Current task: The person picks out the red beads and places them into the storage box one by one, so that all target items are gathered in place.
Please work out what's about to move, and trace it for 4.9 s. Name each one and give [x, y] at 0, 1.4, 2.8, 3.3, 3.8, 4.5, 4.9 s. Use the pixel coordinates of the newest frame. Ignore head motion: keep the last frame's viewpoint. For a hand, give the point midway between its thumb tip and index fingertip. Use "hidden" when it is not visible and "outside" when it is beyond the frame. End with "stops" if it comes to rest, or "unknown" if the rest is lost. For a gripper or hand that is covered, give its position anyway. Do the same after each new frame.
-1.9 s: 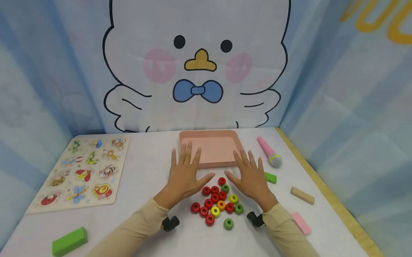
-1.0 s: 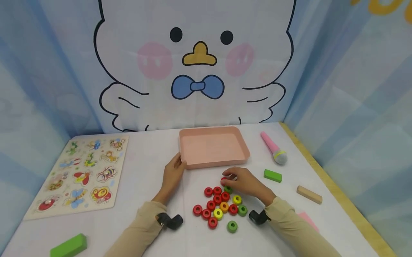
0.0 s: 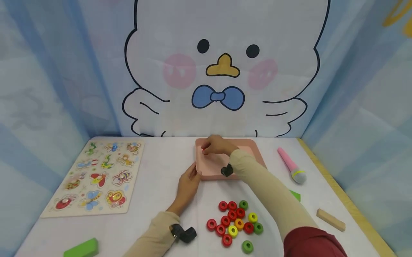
red bead: [232, 206] [232, 202] [214, 146] stops
red bead: [223, 206] [223, 206] [223, 206] [223, 206] [224, 204] [213, 162] [206, 164]
right hand: [205, 152] [231, 202] [216, 145] [223, 181] [223, 205] [214, 163] [207, 165]

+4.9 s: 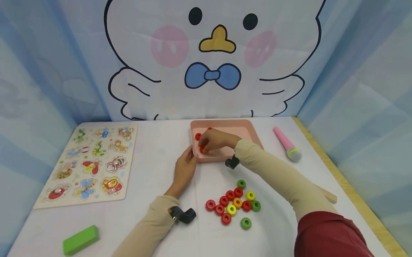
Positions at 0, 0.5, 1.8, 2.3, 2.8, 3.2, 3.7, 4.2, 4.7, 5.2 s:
red bead: [210, 206] [210, 206] [215, 152] [213, 139] stops
red bead: [230, 195] [230, 195] [230, 195] [230, 195] [230, 195] [230, 195] [230, 195] [231, 193] [232, 155] [225, 130]
right hand: [203, 150] [207, 148] [215, 155] [212, 138] [213, 137] [220, 141] [227, 188] [230, 195] [231, 156] [225, 130]

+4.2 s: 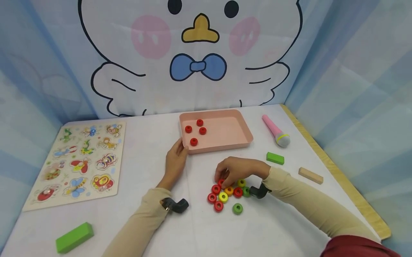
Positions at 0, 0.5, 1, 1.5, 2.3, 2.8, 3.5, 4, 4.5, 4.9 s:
red bead: [221, 183] [221, 146] [214, 122] stops
red bead: [216, 189] [216, 189] [216, 189] [216, 189] [216, 189] [214, 190] [214, 183] [229, 124] stops
right hand: [220, 185] [220, 147] [213, 122] [213, 123] [216, 157] [212, 191] [213, 183] [227, 124] [228, 123] [230, 118]

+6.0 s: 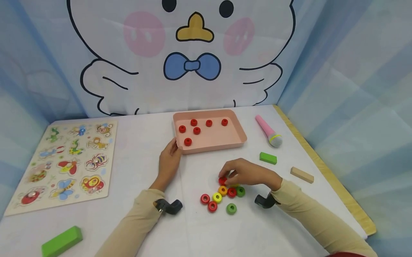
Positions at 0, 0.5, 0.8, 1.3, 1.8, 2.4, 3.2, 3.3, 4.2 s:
red bead: [223, 181] [221, 182] [221, 183] [225, 136] [219, 127] stops
right hand: [223, 181] [220, 185] [220, 183] [224, 139] [218, 129] [218, 129] [230, 181] [231, 187] [230, 195]

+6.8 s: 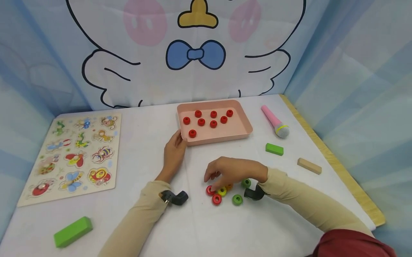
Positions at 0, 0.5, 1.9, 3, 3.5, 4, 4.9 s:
red bead: [210, 190] [211, 190] [233, 130] [233, 129] [233, 129] [233, 129] hidden
red bead: [216, 200] [216, 200] [216, 200] [216, 200] [217, 202] [214, 189] [212, 134]
right hand: [210, 186] [209, 193] [231, 129] [216, 202] [217, 204] [214, 190] [211, 135]

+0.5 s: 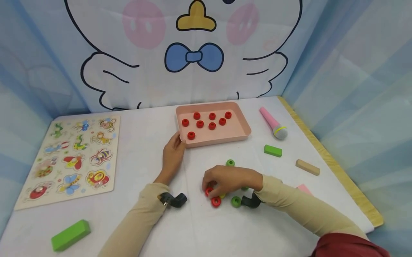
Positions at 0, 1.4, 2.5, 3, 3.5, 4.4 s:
red bead: [210, 191] [231, 131] [231, 131] [231, 131] [231, 131] hidden
red bead: [216, 201] [216, 201] [215, 201] [216, 204] [212, 190] [211, 136]
right hand: [208, 195] [230, 131] [215, 204] [216, 206] [213, 191] [210, 137]

